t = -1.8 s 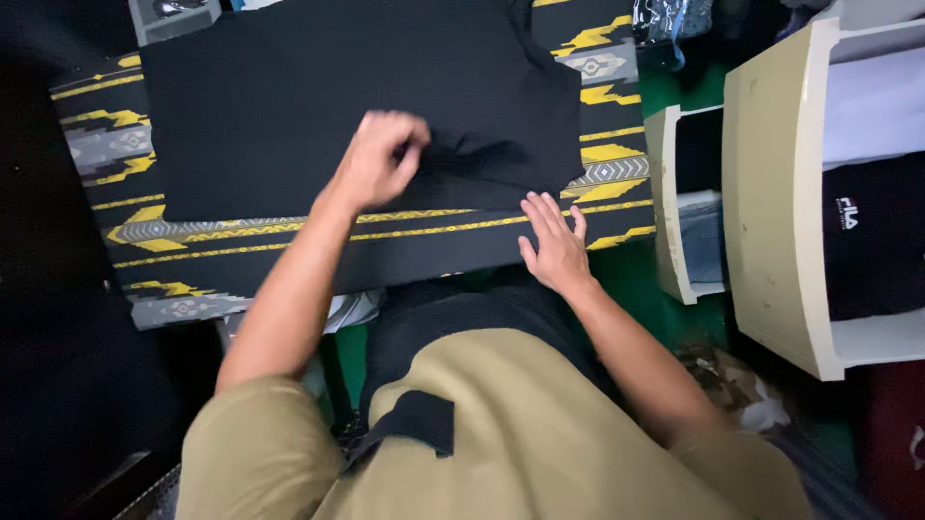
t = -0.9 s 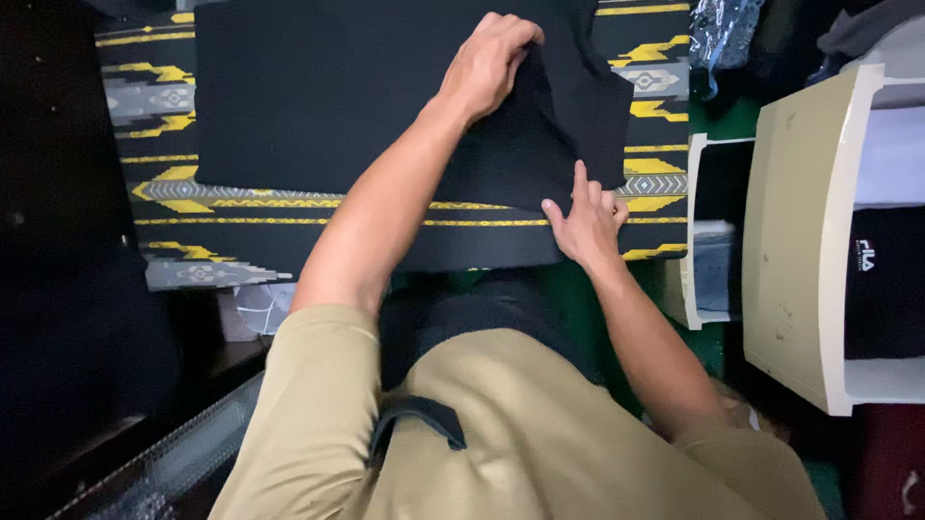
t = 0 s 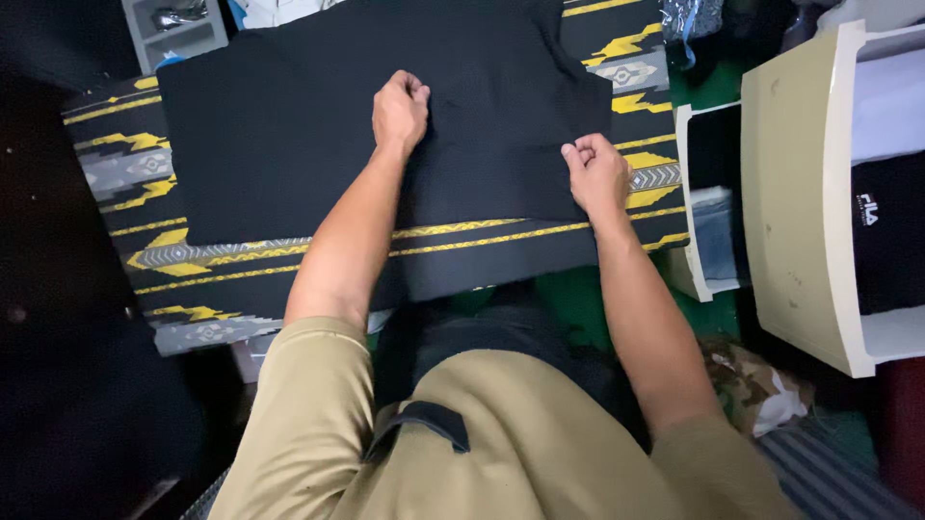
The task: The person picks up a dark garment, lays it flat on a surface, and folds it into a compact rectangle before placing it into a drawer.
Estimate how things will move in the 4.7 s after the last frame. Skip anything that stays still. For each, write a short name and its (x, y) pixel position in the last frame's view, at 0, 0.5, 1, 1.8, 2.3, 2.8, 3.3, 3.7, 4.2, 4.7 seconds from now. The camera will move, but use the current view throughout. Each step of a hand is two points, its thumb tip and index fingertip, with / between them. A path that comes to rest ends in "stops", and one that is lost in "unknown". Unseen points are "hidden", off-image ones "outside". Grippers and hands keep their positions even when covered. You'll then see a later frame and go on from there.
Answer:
black T-shirt: (383, 110) (393, 115) (410, 114) (395, 117) (390, 117) (380, 116) (391, 122) (390, 120) (384, 122) (331, 122)
left hand: (427, 88)/(420, 85) (506, 80)/(508, 30) (507, 84)/(509, 64) (415, 207)/(421, 197) (423, 217)/(429, 207) (423, 192)/(406, 170) (428, 135)/(418, 132) (463, 216)/(454, 143) (457, 221)/(432, 148) (171, 247)/(120, 252)
right hand: (565, 148)/(578, 148) (555, 224)/(559, 204) (545, 235)/(550, 201) (580, 202)/(583, 189) (556, 203)/(551, 195) (545, 208)/(541, 194) (520, 221)/(516, 206) (503, 218)/(503, 180) (499, 225)/(508, 175) (527, 182)/(564, 165)

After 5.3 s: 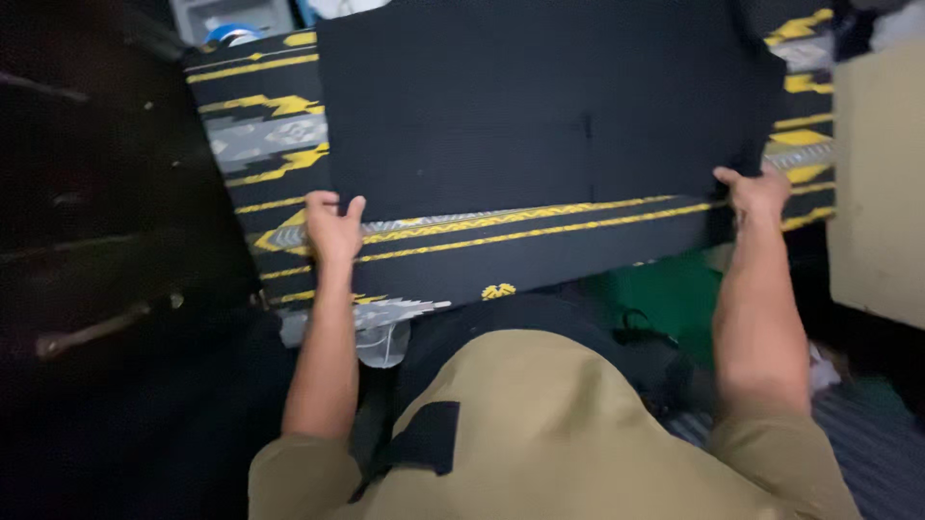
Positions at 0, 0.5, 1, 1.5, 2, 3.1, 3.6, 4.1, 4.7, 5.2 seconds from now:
black T-shirt: (549, 98) (541, 104) (538, 145) (556, 156) (549, 171) (546, 172) (555, 179) (574, 184) (567, 176) (589, 164)
left hand: (361, 203)/(335, 197) (335, 209)/(322, 199) (360, 280)/(347, 271) (366, 241)/(344, 220) (378, 225)/(377, 211) (362, 234)/(356, 226) (371, 218)/(364, 209) (408, 224)/(391, 189) (415, 165)/(385, 118) (430, 123)/(380, 62)
right hand: (718, 169)/(761, 164) (736, 149)/(774, 129) (726, 193)/(768, 170) (794, 204)/(814, 191) (716, 212)/(733, 184) (625, 166)/(642, 155) (631, 151)/(646, 139) (649, 163)/(668, 132) (676, 111)/(707, 60) (631, 96)/(645, 36)

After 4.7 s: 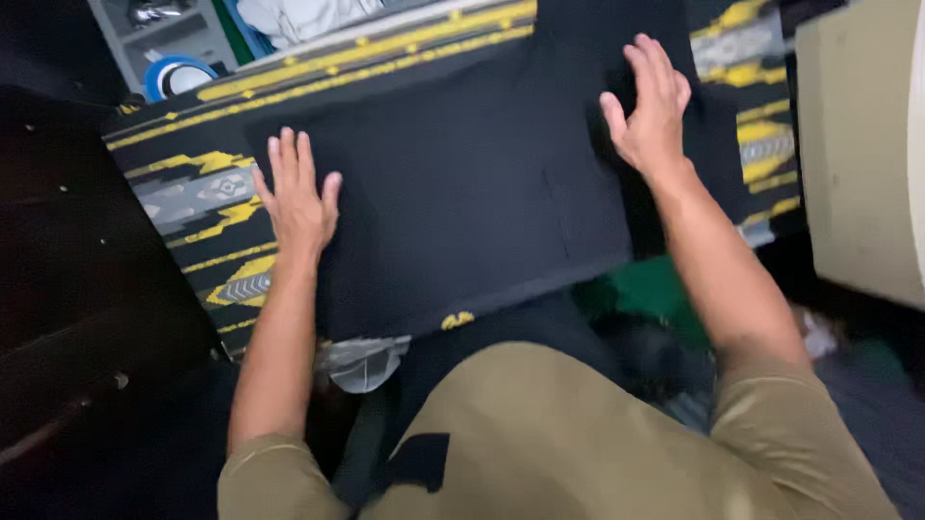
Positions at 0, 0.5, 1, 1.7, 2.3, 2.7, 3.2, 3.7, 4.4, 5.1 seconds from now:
black T-shirt: (499, 181) (520, 167) (502, 156) (512, 165) (545, 175) (552, 218) (535, 240) (530, 238) (562, 222) (567, 225)
left hand: (349, 182)/(313, 139) (360, 139)/(302, 84) (398, 156)/(358, 103) (381, 147)/(344, 101) (330, 129)/(327, 120) (336, 254)/(332, 243) (353, 295)/(351, 282) (356, 315)/(353, 300) (396, 250)/(353, 211) (390, 248)/(357, 211)
right hand: (597, 108)/(619, 56) (552, 97)/(558, 37) (656, 81)/(689, 23) (687, 96)/(708, 45) outside (764, 135)/(773, 111) (728, 211)/(736, 209) (732, 239)/(727, 229) (753, 113)/(770, 100) (742, 112)/(754, 112)

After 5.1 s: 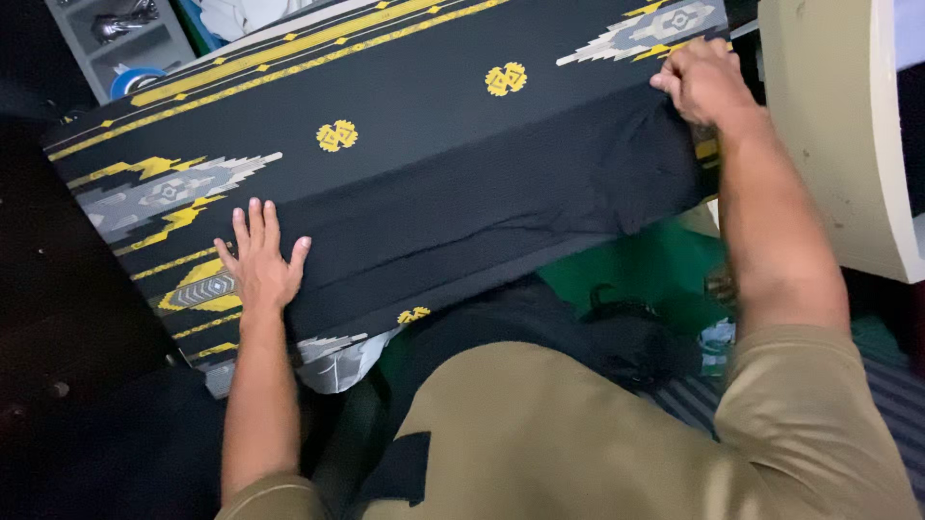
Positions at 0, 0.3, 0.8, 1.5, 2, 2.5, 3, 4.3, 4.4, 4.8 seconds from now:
black T-shirt: (488, 205) (483, 202) (476, 206) (465, 211) (519, 225) (511, 227) (500, 226) (506, 218) (499, 212) (497, 209)
left hand: (306, 240)/(267, 203) (313, 245)/(267, 206) (327, 256)/(275, 216) (505, 268)/(499, 231) (609, 254)/(626, 238) (527, 206)/(522, 199) (496, 180)/(498, 187) (541, 249)/(536, 249) (551, 238)/(549, 250) (548, 218)/(546, 235)
right hand: (653, 82)/(666, 81) (672, 66)/(671, 66) (635, 134)/(647, 117) (613, 210)/(619, 198) (659, 261)/(663, 223) (651, 179)/(653, 167) (635, 131)/(632, 117) (637, 160)/(640, 131) (623, 175)/(622, 154) (595, 168)/(595, 159)

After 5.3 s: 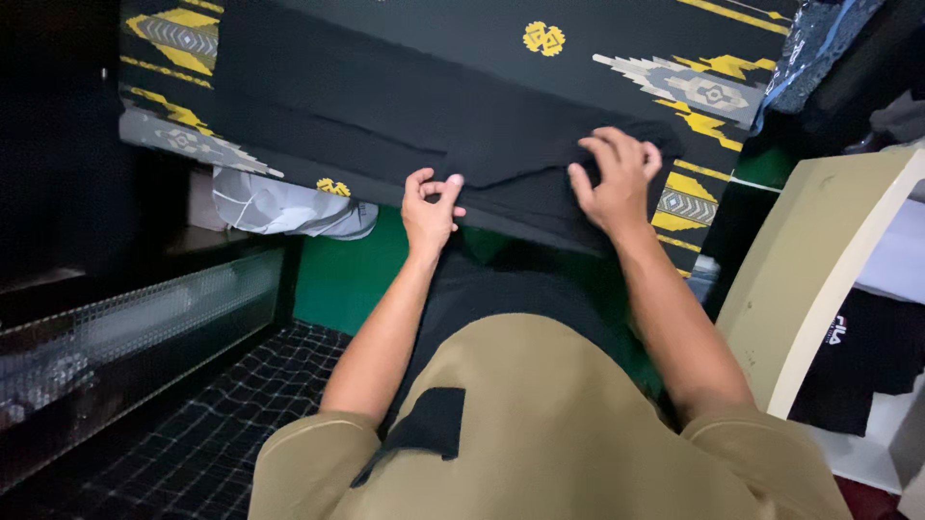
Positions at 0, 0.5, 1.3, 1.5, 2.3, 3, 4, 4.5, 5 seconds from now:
black T-shirt: (441, 127) (453, 136) (446, 143) (428, 133) (400, 123) (401, 115) (534, 151) (569, 172) (593, 180)
left hand: (453, 185)/(436, 173) (483, 177)/(467, 146) (500, 185)/(482, 110) (410, 144)/(372, 87) (217, 65)/(180, 45) (224, 72)/(201, 50) (474, 227)/(498, 187) (469, 162)/(483, 93) (501, 200)/(524, 135)
right hand: (572, 172)/(584, 146) (589, 185)/(610, 148) (565, 194)/(605, 143) (557, 186)/(600, 135) (425, 160)/(467, 114) (402, 122)/(448, 84) (611, 163)/(560, 134) (598, 180)/(609, 155) (677, 226)/(687, 197)

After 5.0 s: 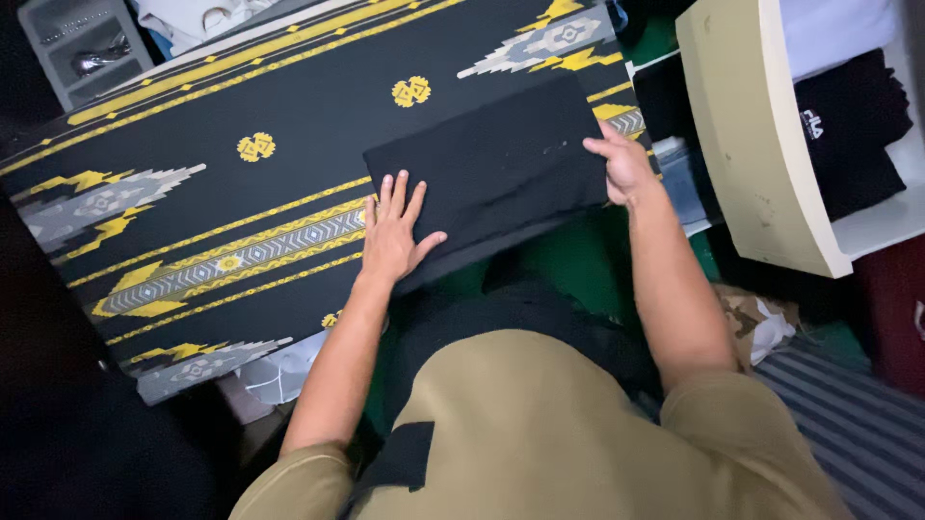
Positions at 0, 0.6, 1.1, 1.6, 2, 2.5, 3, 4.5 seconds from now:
black T-shirt: (491, 170) (495, 174) (494, 176) (494, 176) (494, 176) (494, 176) (494, 176) (501, 188)
left hand: (445, 237)/(421, 182) (455, 250)/(418, 162) (427, 274)/(398, 169) (426, 273)/(401, 168) (419, 279)/(392, 180) (444, 263)/(430, 158) (431, 278)/(403, 175) (467, 255)/(467, 242)
right hand: (588, 145)/(578, 118) (560, 162)/(578, 115) (526, 196)/(545, 118) (506, 174)/(518, 108) (519, 223)/(526, 151) (491, 211)/(494, 137) (521, 198)/(529, 131) (566, 126)/(512, 122)

